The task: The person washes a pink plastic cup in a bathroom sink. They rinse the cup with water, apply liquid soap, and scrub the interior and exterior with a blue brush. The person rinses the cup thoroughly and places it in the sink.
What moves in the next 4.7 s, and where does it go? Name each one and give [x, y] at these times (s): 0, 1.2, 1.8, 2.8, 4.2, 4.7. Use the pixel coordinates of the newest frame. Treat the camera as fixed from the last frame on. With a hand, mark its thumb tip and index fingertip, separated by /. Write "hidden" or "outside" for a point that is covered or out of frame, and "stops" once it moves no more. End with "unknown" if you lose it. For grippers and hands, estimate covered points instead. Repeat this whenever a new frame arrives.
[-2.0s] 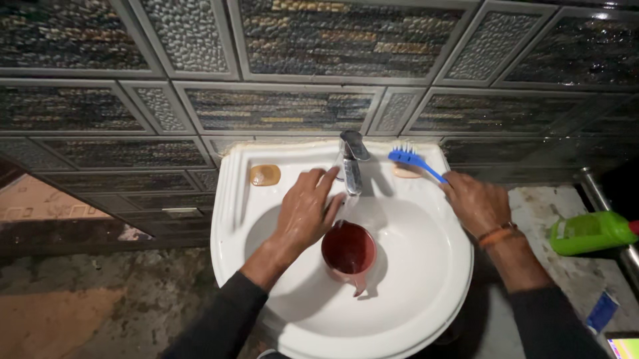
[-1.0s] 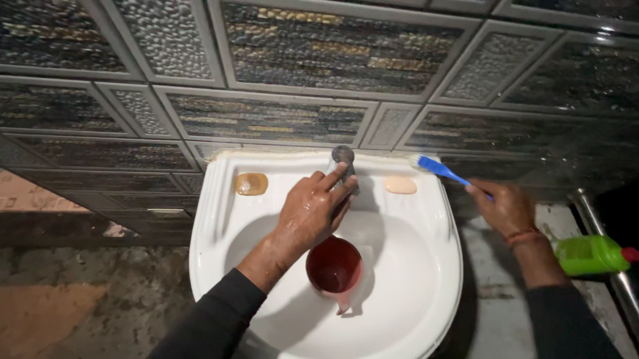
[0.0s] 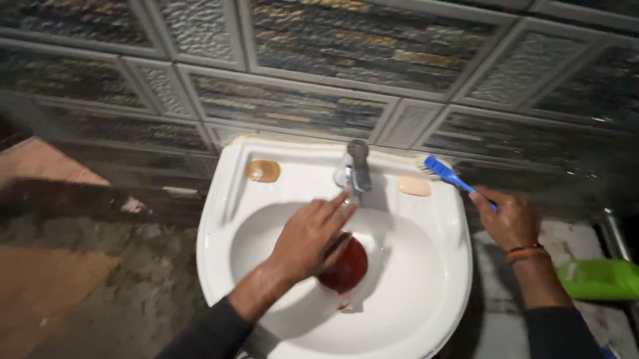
blue scrub brush: [460, 183] [467, 172] [459, 174] [481, 177] [367, 249] [371, 264]
left hand: [341, 238]/[352, 205] [270, 245]/[276, 233] [312, 234]/[320, 224] [246, 246]/[251, 233] [351, 283]/[353, 265] [324, 277]/[321, 270]
right hand: [462, 188]/[467, 182] [469, 180]/[474, 176] [470, 185]/[474, 182] [480, 185]/[486, 181] [380, 263]/[362, 264] [377, 288]/[378, 284]

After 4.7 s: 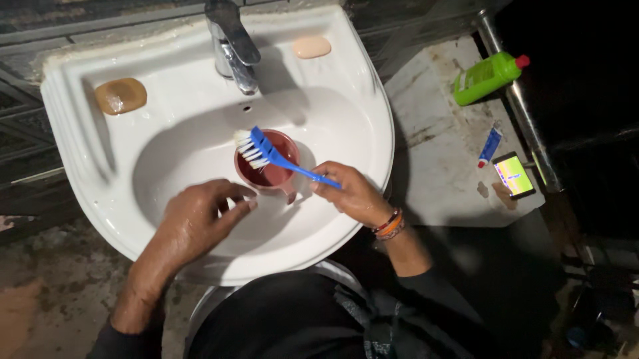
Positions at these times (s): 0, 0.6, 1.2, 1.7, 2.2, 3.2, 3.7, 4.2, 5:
blue scrub brush: [295, 168] [286, 161] [290, 163] [295, 160] [290, 159] [205, 163] [135, 34] [7, 68] [165, 28]
left hand: [250, 205]/[245, 199] [260, 89]/[271, 65] [239, 52]/[240, 64] [249, 67]/[243, 69] [235, 56]/[235, 63] [219, 184]/[213, 164] [141, 47]/[150, 25] [28, 71]/[45, 46] [157, 38]/[162, 28]
right hand: [310, 186]/[310, 182] [300, 180]/[299, 172] [310, 173]/[300, 175] [309, 167]/[292, 175] [305, 165]/[288, 175] [222, 233]/[209, 170] [266, 207]/[261, 191] [275, 199]/[272, 191] [272, 201]/[270, 193]

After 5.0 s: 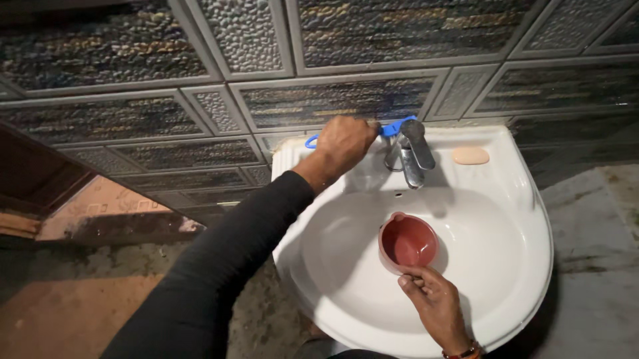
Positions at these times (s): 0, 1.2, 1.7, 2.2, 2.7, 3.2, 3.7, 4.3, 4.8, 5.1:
blue scrub brush: [361, 134] [214, 320] [231, 340] [247, 260] [411, 268] [426, 271] [435, 274] [498, 258] [476, 237] [429, 269]
pink plastic cup: [408, 243] [408, 243] [408, 243] [408, 243] [408, 243] [408, 243] [408, 243] [408, 243] [372, 245] [332, 228]
left hand: [354, 139]/[359, 133] [210, 325]/[231, 288] [231, 336]/[237, 327] [254, 271]/[253, 280] [394, 242]/[394, 236] [436, 176]/[439, 167] [395, 176]/[397, 172] [409, 187]/[412, 208] [363, 267]/[366, 266] [328, 256]/[330, 253]
right hand: [403, 281]/[401, 273] [412, 290]/[410, 282] [423, 289]/[421, 276] [418, 279]/[416, 266] [406, 285]/[400, 275] [427, 280]/[421, 284] [439, 282]/[428, 273] [500, 276]/[498, 249] [472, 245]/[470, 247] [436, 262]/[431, 261]

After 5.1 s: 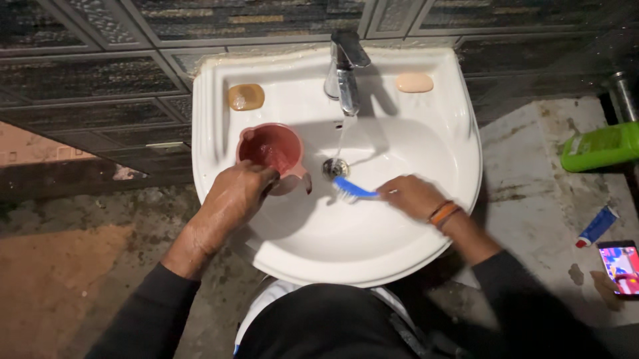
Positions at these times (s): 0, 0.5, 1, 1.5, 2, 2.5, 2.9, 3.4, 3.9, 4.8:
blue scrub brush: [375, 194] [408, 164] [378, 171] [341, 205] [386, 165] [368, 179] [355, 187] [345, 201] [405, 188] [418, 197]
pink plastic cup: [272, 157] [280, 156] [279, 162] [277, 169] [281, 163] [281, 159] [288, 160] [275, 157] [275, 159] [337, 163]
left hand: [269, 186]/[271, 184] [278, 187]/[278, 184] [272, 197]/[276, 192] [269, 204]/[275, 196] [273, 199]/[277, 191] [278, 193]/[281, 185] [280, 192]/[283, 188] [269, 195]/[272, 187] [271, 193]/[274, 187] [345, 132]/[348, 133]
right hand: [381, 188]/[377, 187] [400, 174]/[397, 175] [385, 180]/[379, 177] [364, 200]/[352, 195] [385, 178]/[378, 177] [378, 185]/[369, 180] [369, 184]/[361, 177] [359, 201]/[347, 193] [405, 193]/[395, 186] [427, 196]/[405, 194]

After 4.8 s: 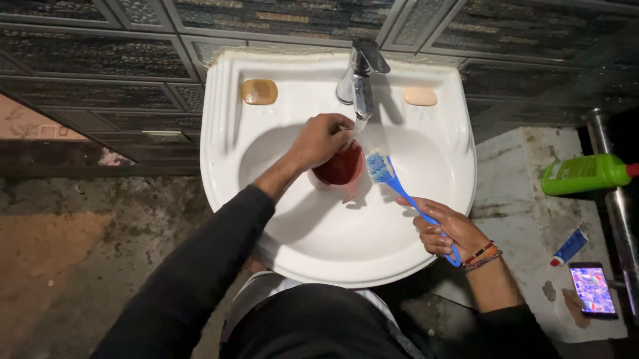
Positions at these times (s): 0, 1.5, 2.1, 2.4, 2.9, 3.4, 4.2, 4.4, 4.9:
blue scrub brush: [412, 204] [388, 218] [356, 229] [356, 232] [359, 229] [361, 225] [351, 213] [377, 173] [356, 181]
pink plastic cup: [337, 166] [327, 163] [327, 163] [327, 163] [327, 163] [327, 163] [327, 163] [324, 162] [291, 148]
left hand: [349, 136]/[350, 138] [288, 177]/[286, 174] [304, 197]/[310, 187] [301, 200]/[308, 189] [301, 199]/[308, 188] [301, 200]/[310, 187] [303, 200]/[322, 176] [309, 187]/[315, 184] [274, 175]/[283, 164]
right hand: [422, 203]/[400, 201] [413, 224]/[405, 217] [388, 229]/[383, 219] [388, 228]/[384, 219] [387, 226]/[383, 217] [388, 229]/[383, 221] [382, 213]/[375, 205] [398, 187]/[389, 183] [356, 198]/[352, 197]

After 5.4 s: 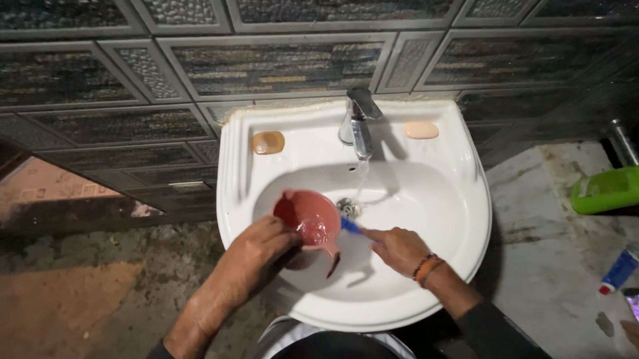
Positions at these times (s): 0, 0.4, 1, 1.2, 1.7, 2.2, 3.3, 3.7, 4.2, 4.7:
blue scrub brush: [369, 235] [360, 203] stops
pink plastic cup: [307, 225] [364, 254] [448, 84] [455, 73] [436, 166] [331, 202] [297, 205] [360, 228] [359, 213] [352, 199]
left hand: [291, 256]/[298, 241] [355, 283]/[357, 267] outside/[392, 28] [350, 30]/[345, 56] [386, 107]/[379, 122] [338, 218]/[329, 207] [299, 238]/[293, 226] [354, 245]/[355, 230] [358, 169]/[366, 169] [339, 162]/[346, 164]
right hand: [378, 244]/[369, 233] [367, 208]/[349, 211] [410, 49]/[376, 70] [406, 63]/[382, 79] [411, 168]/[411, 172] [410, 180]/[402, 183] [407, 212]/[408, 213] [369, 217]/[363, 204] [381, 206]/[373, 193] [372, 196]/[367, 194]

